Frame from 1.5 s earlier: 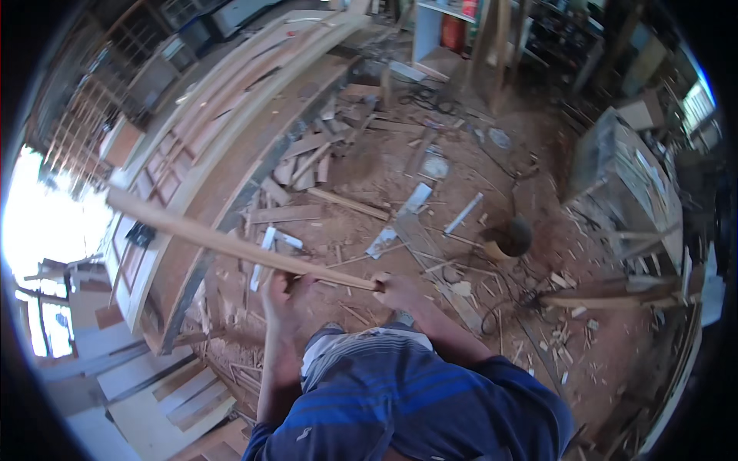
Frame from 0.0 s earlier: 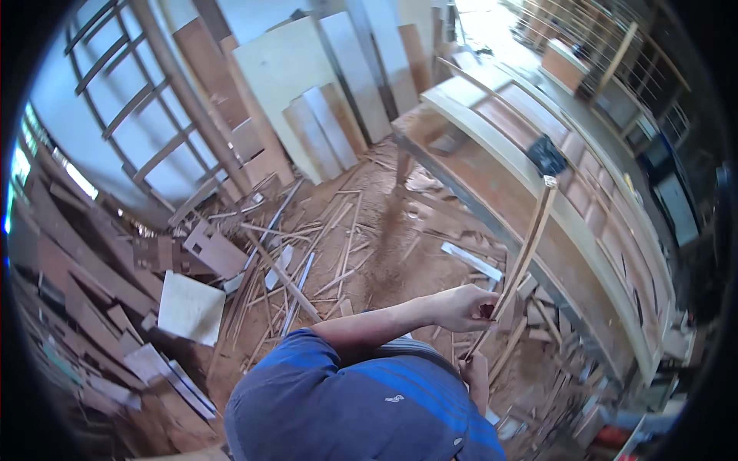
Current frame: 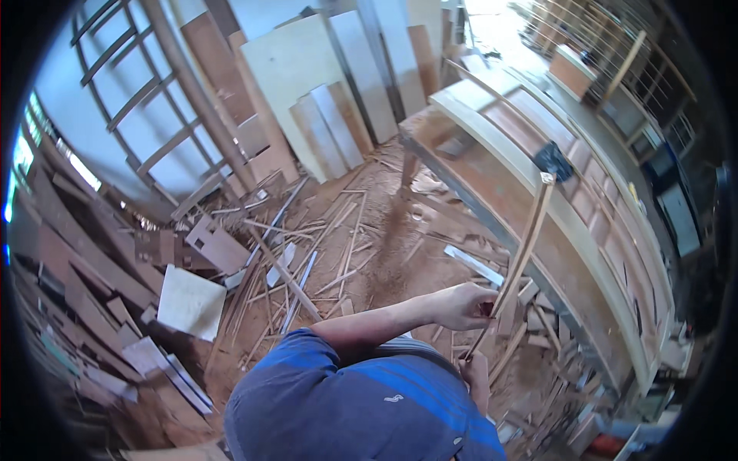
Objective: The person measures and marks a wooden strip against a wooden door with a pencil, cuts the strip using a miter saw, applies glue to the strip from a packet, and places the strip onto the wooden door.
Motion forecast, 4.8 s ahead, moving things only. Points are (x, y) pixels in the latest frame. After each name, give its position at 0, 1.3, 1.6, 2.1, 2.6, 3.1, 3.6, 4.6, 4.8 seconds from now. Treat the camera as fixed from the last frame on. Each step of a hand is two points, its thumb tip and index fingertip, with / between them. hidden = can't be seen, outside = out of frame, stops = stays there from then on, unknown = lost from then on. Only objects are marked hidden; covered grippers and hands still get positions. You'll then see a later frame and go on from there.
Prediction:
long wooden molding strip: (498, 309) (447, 270) (417, 269) (392, 275) (377, 287) (400, 281) (392, 299) (365, 262) (355, 235)
left hand: (495, 326)/(496, 311) (465, 278)/(457, 269) (420, 266)/(415, 258) (378, 277)/(387, 270) (352, 278)/(360, 277) (378, 277)/(385, 276) (364, 303)/(370, 300) (338, 260)/(337, 263) (318, 217)/(322, 217)
right hand: (463, 360)/(461, 357) (468, 331)/(474, 326) (464, 311)/(472, 321) (455, 306)/(465, 319) (452, 308)/(461, 320) (467, 312)/(475, 321) (464, 310)/(474, 317) (438, 285)/(446, 294) (423, 267)/(431, 275)

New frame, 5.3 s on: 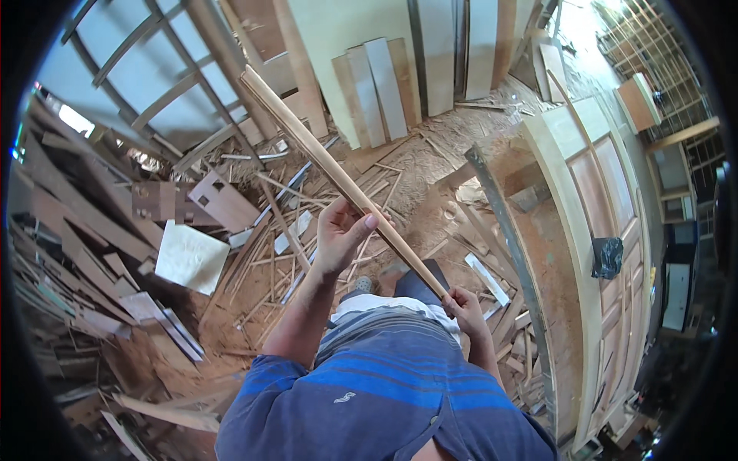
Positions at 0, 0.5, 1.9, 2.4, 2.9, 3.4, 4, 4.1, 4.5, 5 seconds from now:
long wooden molding strip: (386, 233) (426, 122) (520, 44) (563, 58) (595, 69) (615, 80) (638, 106) (639, 110) (646, 128) (656, 172)
left hand: (374, 219)/(376, 207) (420, 87)/(417, 83) (515, 24)/(515, 30) (566, 52)/(565, 58) (599, 68)/(597, 75) (610, 74)/(607, 77) (632, 97)/(629, 99) (640, 107)/(637, 110) (650, 129)/(646, 129) (660, 171)/(656, 170)
right hand: (442, 296)/(446, 305) (457, 184)/(455, 201) (525, 62)/(519, 74) (561, 65)/(554, 71) (588, 61)/(581, 63) (610, 74)/(603, 73) (630, 96)/(625, 96) (632, 99)/(626, 98) (636, 111)/(631, 110) (645, 149)/(640, 150)

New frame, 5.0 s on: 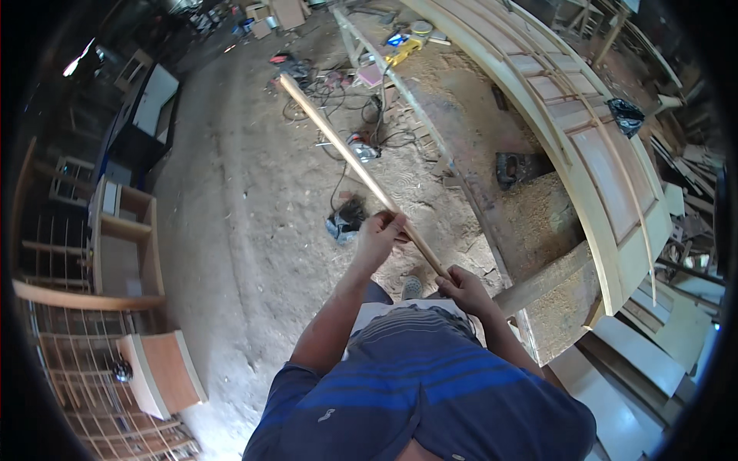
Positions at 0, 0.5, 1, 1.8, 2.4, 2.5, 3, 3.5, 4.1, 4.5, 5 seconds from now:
long wooden molding strip: (400, 219) (427, 211) (448, 198) (533, 125) (551, 134) (556, 141) (566, 145) (572, 147) (560, 144) (571, 162) (570, 192)
very long thin wooden strip: (588, 109) (588, 109) (588, 109) (588, 109) (588, 109) (588, 109) (588, 109) (545, 59) (570, 62) (585, 81) (620, 128)
short thin wooden strip: (547, 118) (547, 118) (547, 118) (547, 118) (534, 109) (538, 98) (539, 65) (544, 68) (574, 71) (582, 100) (618, 151)
medium thin wooden strip: (545, 53) (545, 53) (545, 53) (545, 53) (545, 53) (545, 53) (545, 53) (522, 36) (554, 45) (565, 62) (606, 110)
left hand: (401, 214)/(406, 221) (346, 93)/(352, 99) (353, 72)/(359, 78) (482, 89)/(485, 88) (521, 87)/(527, 84) (527, 78)/(530, 76) (521, 50)/(526, 46) (530, 55)/(538, 51) (543, 47)/(551, 45) (561, 70)/(574, 74) (616, 120)/(622, 130)
right hand: (438, 282)/(443, 280) (453, 260)/(465, 261) (457, 207)/(467, 209) (500, 192)/(492, 208) (474, 163)/(460, 170) (471, 164)/(456, 169) (487, 159)/(474, 165) (485, 176)/(472, 176) (487, 149)/(480, 156) (483, 157)/(474, 165) (481, 192)/(476, 199)

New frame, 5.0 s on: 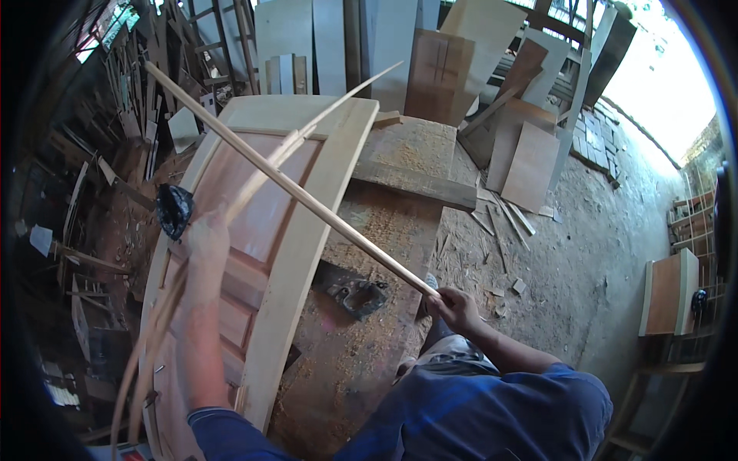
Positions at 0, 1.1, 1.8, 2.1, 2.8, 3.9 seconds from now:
long wooden molding strip: (340, 225) (422, 124) (441, 121) (449, 119) (441, 99) (311, 312)
very long thin wooden strip: (236, 205) (282, 50) (273, 14) stops
short thin wooden strip: (240, 198) (303, 86) (343, 153) (331, 167) (329, 173) (315, 159)
medium thin wooden strip: (213, 236) (267, 95) (324, 169) (315, 181) (290, 174) (260, 179)
left hand: (216, 218)/(221, 204) (334, 81)/(339, 72) (353, 161)/(343, 141) (330, 180)/(325, 161) (311, 178)/(307, 159) unknown
right hand: (431, 300)/(435, 298) (475, 193)/(475, 198) (491, 198)/(489, 205) (498, 198)/(497, 208) (500, 212)/(497, 224) (401, 317)/(412, 314)

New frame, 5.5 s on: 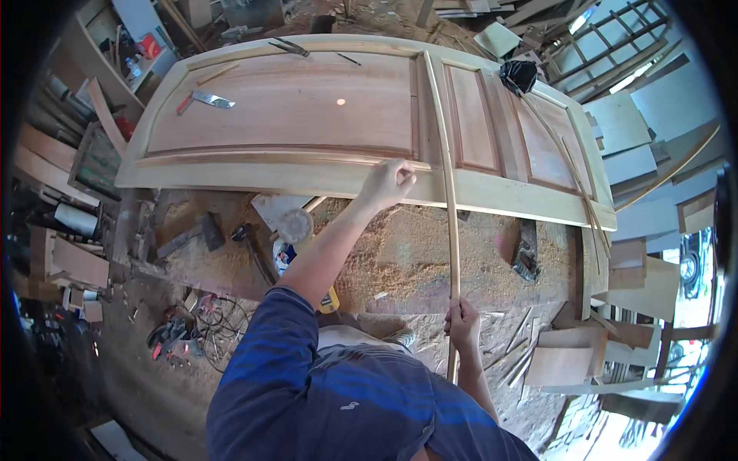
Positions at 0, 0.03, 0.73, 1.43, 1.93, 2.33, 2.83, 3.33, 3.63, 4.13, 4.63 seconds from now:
long wooden molding strip: (452, 219) (451, 219) (441, 210) (441, 201) (494, 242) (498, 308) (469, 284) (356, 291) (348, 428) outside outside
left hand: (416, 181)/(412, 175) (412, 174)/(409, 168) (439, 175)/(440, 148) (431, 161)/(429, 132) (505, 275)/(511, 264) (516, 363)/(528, 353) (517, 336)/(522, 330) (334, 348)/(385, 330) outside/(250, 450) unknown
right hand: (456, 300)/(450, 313) (454, 298)/(448, 311) (439, 313)/(436, 317) (435, 310)/(440, 325) (448, 378)/(449, 378) (468, 373)/(468, 373) (473, 376)/(476, 375) (437, 351)/(439, 341) outside unknown

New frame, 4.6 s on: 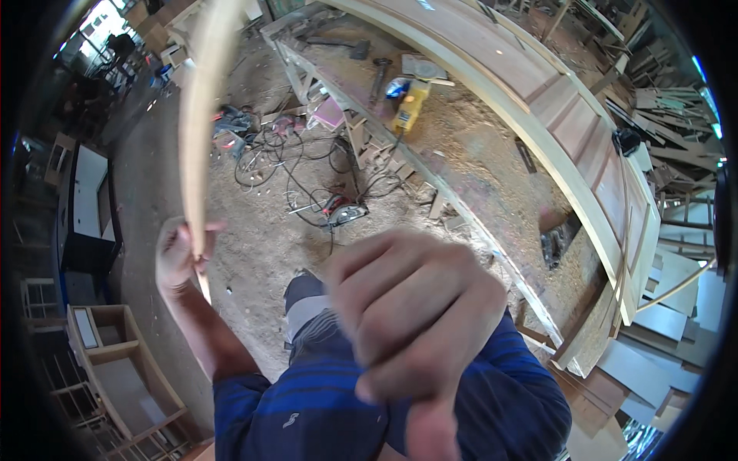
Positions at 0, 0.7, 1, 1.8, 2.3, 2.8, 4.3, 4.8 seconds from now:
long wooden molding strip: (196, 213) (167, 215) (153, 205) (130, 150) (127, 121) (135, 102) (189, 114) (210, 124)
left hand: (175, 228)/(220, 223) (173, 239)/(187, 248) (159, 222)/(166, 232) (133, 162)/(135, 170) (128, 123)/(131, 131) (134, 104)/(134, 112) (189, 113)/(187, 114) (210, 123)/(207, 124)
right hand: (433, 447)/(392, 382) (192, 125)/(200, 112) (195, 116)/(196, 119) (162, 92)/(164, 97) (157, 93)/(158, 98) (168, 84)/(168, 89) (200, 126)/(201, 130) (224, 133)/(223, 137)

